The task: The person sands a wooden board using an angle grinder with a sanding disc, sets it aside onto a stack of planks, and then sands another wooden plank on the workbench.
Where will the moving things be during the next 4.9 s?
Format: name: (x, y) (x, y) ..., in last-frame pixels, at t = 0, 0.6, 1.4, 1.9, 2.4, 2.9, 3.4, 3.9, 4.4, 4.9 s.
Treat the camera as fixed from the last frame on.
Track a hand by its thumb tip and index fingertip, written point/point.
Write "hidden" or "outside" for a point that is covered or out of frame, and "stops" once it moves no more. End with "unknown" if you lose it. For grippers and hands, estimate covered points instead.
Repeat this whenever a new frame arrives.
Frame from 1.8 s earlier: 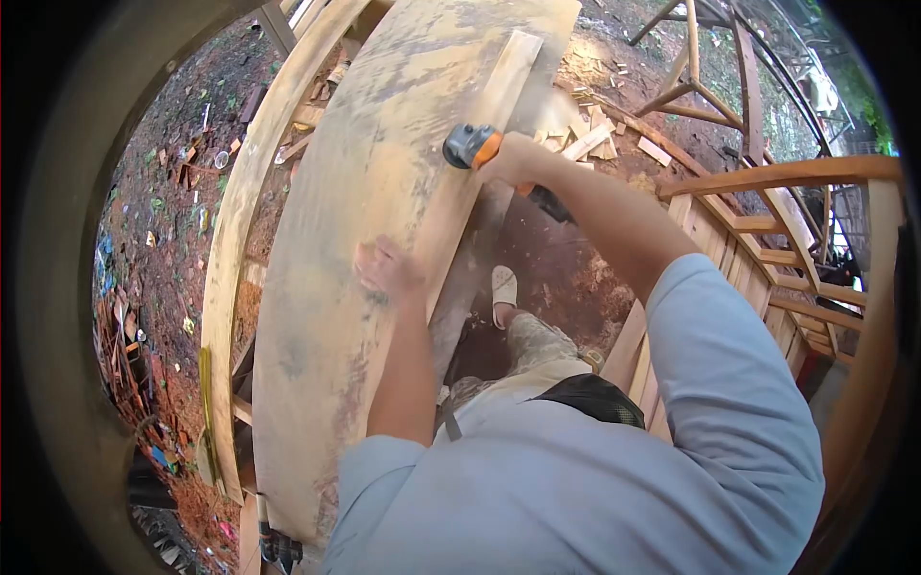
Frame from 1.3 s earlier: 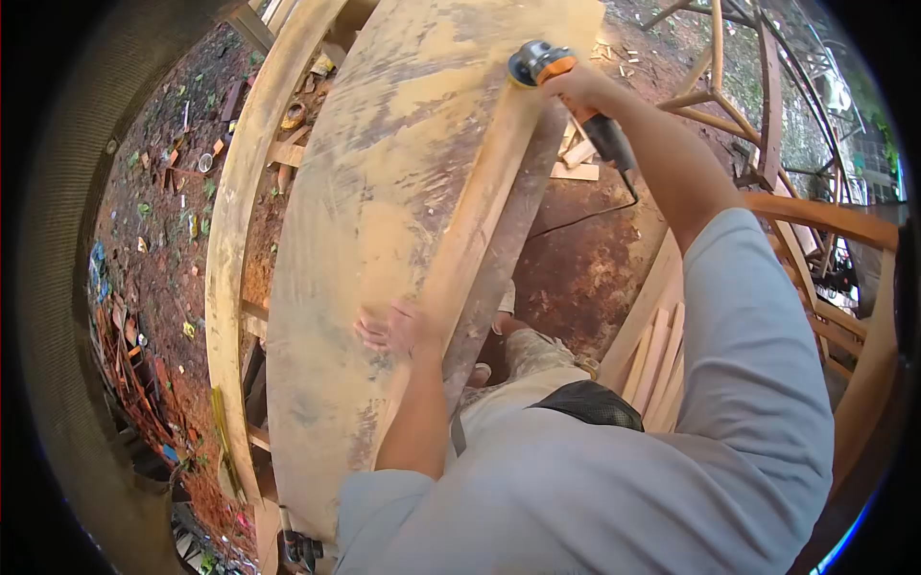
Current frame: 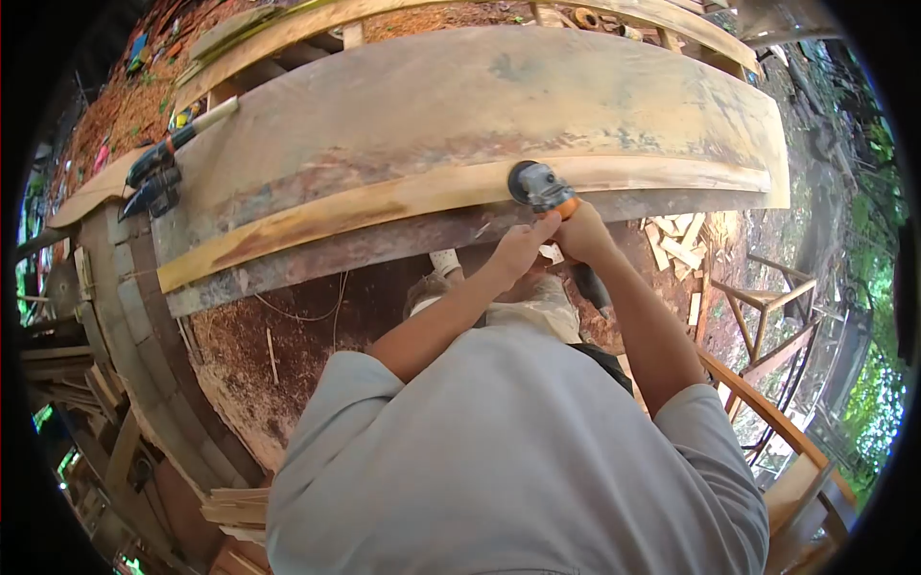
orange and grey angle grinder: (561, 218) (420, 225) (533, 214) (308, 248) (344, 238) (372, 243) (344, 261) (428, 256) (321, 276) (352, 265)
left hand: (552, 215)/(557, 239) (389, 213)/(420, 217) (540, 193)/(545, 214) (285, 236)/(315, 244) (322, 223)/(348, 239) (356, 225)/(379, 241) (321, 249)/(351, 253) (428, 240)/(439, 257) (304, 267)/(330, 274) (332, 253)/(359, 259)
right hand: (543, 220)/(548, 214) (412, 242)/(415, 235) (534, 215)/(531, 211) (294, 257)/(312, 245) (334, 250)/(343, 238) (364, 251)/(374, 243) (334, 277)/(350, 261) (423, 262)/(428, 253) (312, 291)/(328, 276) (337, 284)/(358, 266)

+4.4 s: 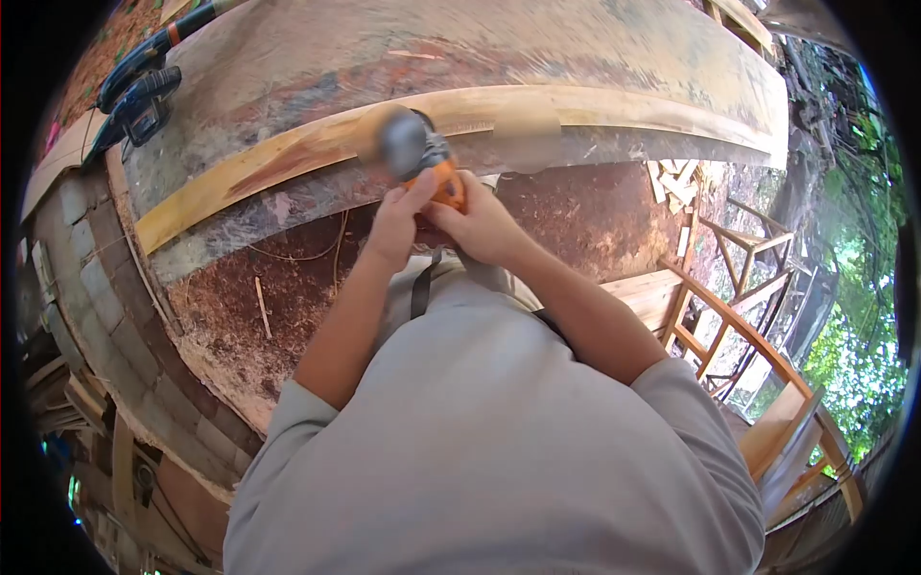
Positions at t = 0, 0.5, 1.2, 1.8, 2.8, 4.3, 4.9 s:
orange and grey angle grinder: (440, 187) (483, 174) (497, 143) (598, 155) (738, 169) (269, 213) (492, 145)
long narrow light wooden plank: (492, 108) (492, 108) (492, 108) (503, 103) (541, 103) (531, 105) (531, 105)
left hand: (428, 173)/(451, 184) (470, 156)/(489, 168) (497, 133)/(512, 143) (481, 97)/(480, 113) (423, 127)/(428, 108) (229, 207)/(269, 196) (479, 115)/(497, 136)
right hand: (429, 207)/(438, 188) (468, 196)/(478, 177) (494, 160)/(498, 149) (582, 155)/(588, 149) (732, 152)/(728, 151) (259, 242)/(280, 209) (488, 163)/(481, 145)

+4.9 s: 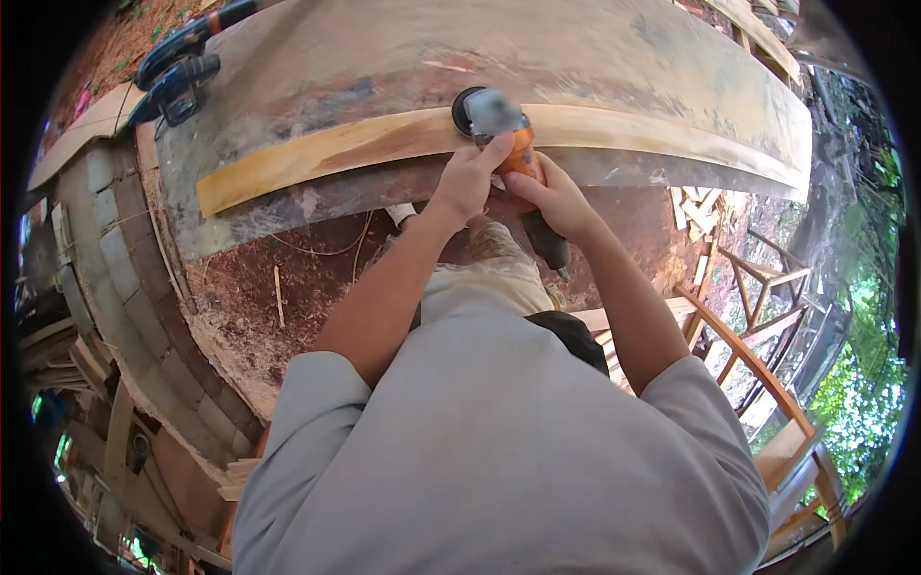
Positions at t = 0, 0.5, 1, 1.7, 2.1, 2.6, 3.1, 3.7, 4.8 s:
orange and grey angle grinder: (515, 161) (504, 161) (260, 205) (243, 205) (356, 175) (517, 163) (486, 172) (250, 215) (419, 193)
left hand: (504, 132)/(521, 153) (520, 146)/(525, 164) (235, 191)/(269, 194) (211, 195)/(247, 192) (327, 159)/(366, 168) (511, 138)/(526, 160) (497, 157)/(504, 176) (228, 211)/(261, 210) (402, 186)/(432, 195)
right hand: (509, 178)/(505, 160) (506, 173)/(500, 170) (255, 221)/(270, 204) (237, 223)/(254, 203) (346, 199)/(361, 183) (508, 180)/(505, 168) (488, 180)/(483, 168) (242, 234)/(256, 212) (412, 219)/(419, 196)

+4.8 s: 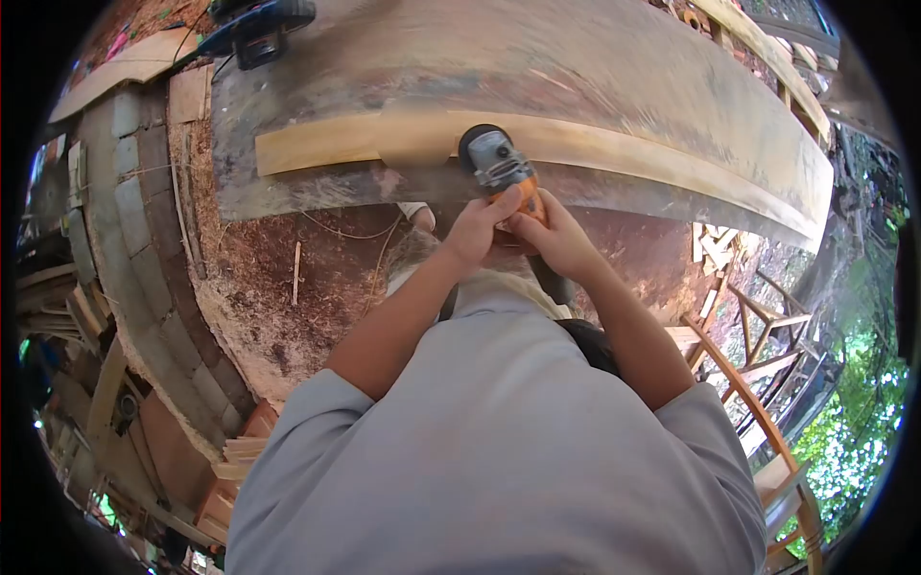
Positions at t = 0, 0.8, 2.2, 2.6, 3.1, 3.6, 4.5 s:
orange and grey angle grinder: (520, 196) (483, 186) (528, 196) (540, 195) (340, 190) (313, 161) (463, 178)
left hand: (512, 186)/(528, 199) (480, 177)/(499, 194) (525, 184)/(534, 205) (544, 184)/(548, 201) (320, 179)/(358, 184) (289, 154)/(328, 147) (457, 170)/(466, 195)
right hand: (513, 220)/(513, 198) (484, 202)/(485, 187) (513, 213)/(515, 201) (528, 205)/(527, 197) (326, 204)/(360, 180) (302, 187)/(333, 165) (453, 193)/(487, 183)

